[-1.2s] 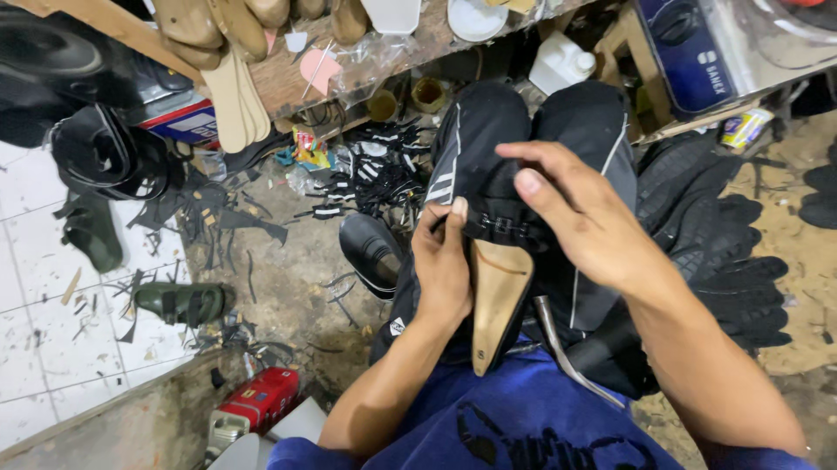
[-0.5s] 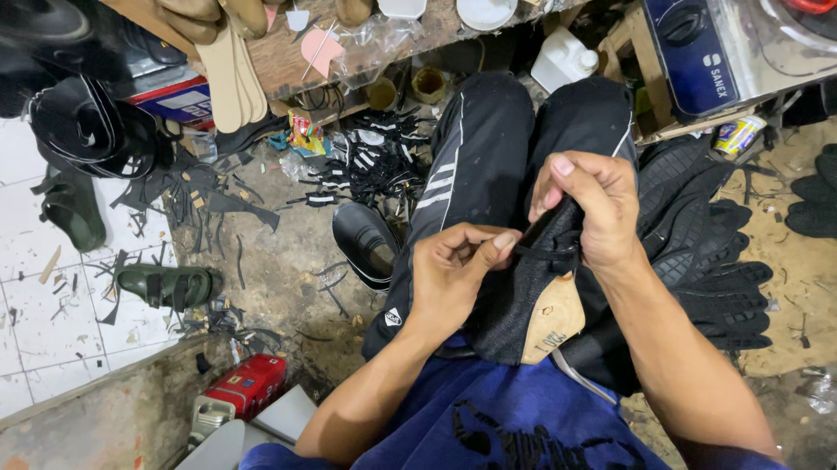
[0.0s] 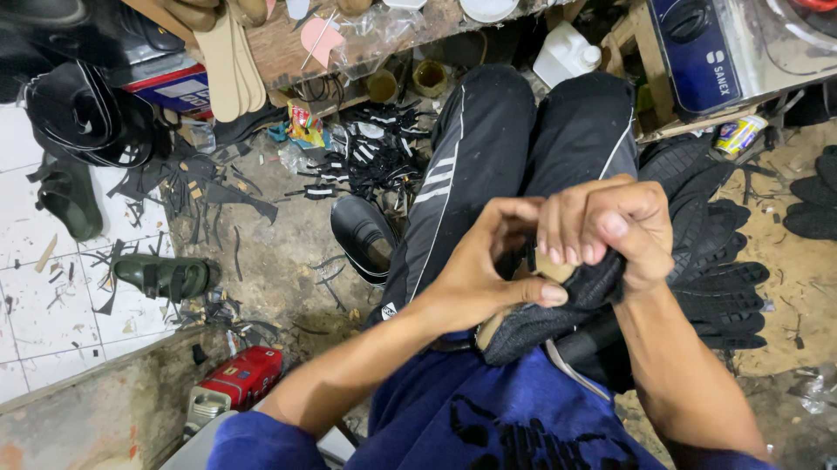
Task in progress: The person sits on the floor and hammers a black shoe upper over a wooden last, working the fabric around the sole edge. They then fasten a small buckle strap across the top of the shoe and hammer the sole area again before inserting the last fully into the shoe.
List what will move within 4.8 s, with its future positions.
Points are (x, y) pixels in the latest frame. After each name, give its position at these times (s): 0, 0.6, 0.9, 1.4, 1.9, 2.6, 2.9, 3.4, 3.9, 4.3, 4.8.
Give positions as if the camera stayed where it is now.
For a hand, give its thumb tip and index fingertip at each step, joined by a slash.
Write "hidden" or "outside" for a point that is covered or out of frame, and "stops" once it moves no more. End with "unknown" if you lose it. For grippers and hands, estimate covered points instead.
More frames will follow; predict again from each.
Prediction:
black shoe upper on wooden last: (549, 298) (597, 194) (548, 115) (556, 116) (540, 115) (516, 158) (501, 156) (504, 155) (506, 155) stops
hammer with black handle: (591, 352) (591, 352) (576, 344) outside (659, 158) (604, 282) stops
left hand: (556, 297)/(541, 223) (552, 263)/(540, 159) (511, 158)/(549, 63) (516, 156)/(553, 69) (509, 152)/(547, 71) (467, 192)/(446, 146) (458, 195)/(434, 154) stops
right hand: (609, 219)/(596, 260) (721, 148)/(685, 138) (590, 361)/(572, 315) (755, 283)/(742, 248) (604, 177)/(611, 168) (570, 23)/(571, 7) (515, 4)/outside outside outside (625, 15)/(630, 10) (623, 15)/(623, 2)

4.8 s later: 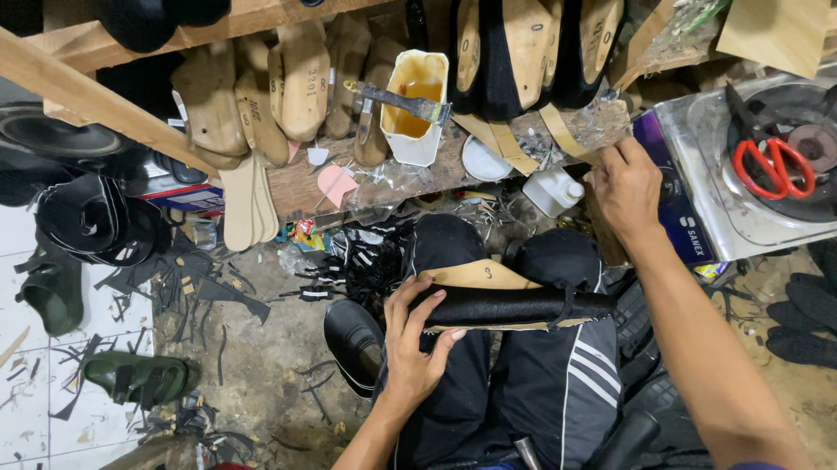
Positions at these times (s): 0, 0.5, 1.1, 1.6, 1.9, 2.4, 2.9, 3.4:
black shoe upper on wooden last: (510, 299) (507, 298) (508, 289) (524, 279) (520, 279) (511, 267) (516, 263) (528, 252)
hammer with black handle: (620, 446) (620, 446) (620, 446) (620, 446) (620, 446) (620, 446) (620, 446) (589, 439)
tan cardboard strip: (565, 141) (545, 151) (567, 171) (637, 177) (696, 241) (518, 284) (521, 275) (536, 260)
round white lid: (485, 158) (485, 158) (498, 153) (506, 238) stops
left hand: (460, 331)/(442, 294) (459, 330)/(439, 293) (463, 314)/(436, 272) (474, 283)/(455, 247) (469, 284)/(446, 248) (446, 249)/(459, 236) (467, 257)/(452, 234) (470, 243)/(455, 220)
right hand: (602, 169)/(602, 160) (584, 179)/(588, 165) (590, 174)/(588, 170) (656, 184)/(665, 173) (702, 223)/(717, 213) (512, 276)/(508, 261) (549, 299)/(553, 283) (608, 464)/(596, 413)

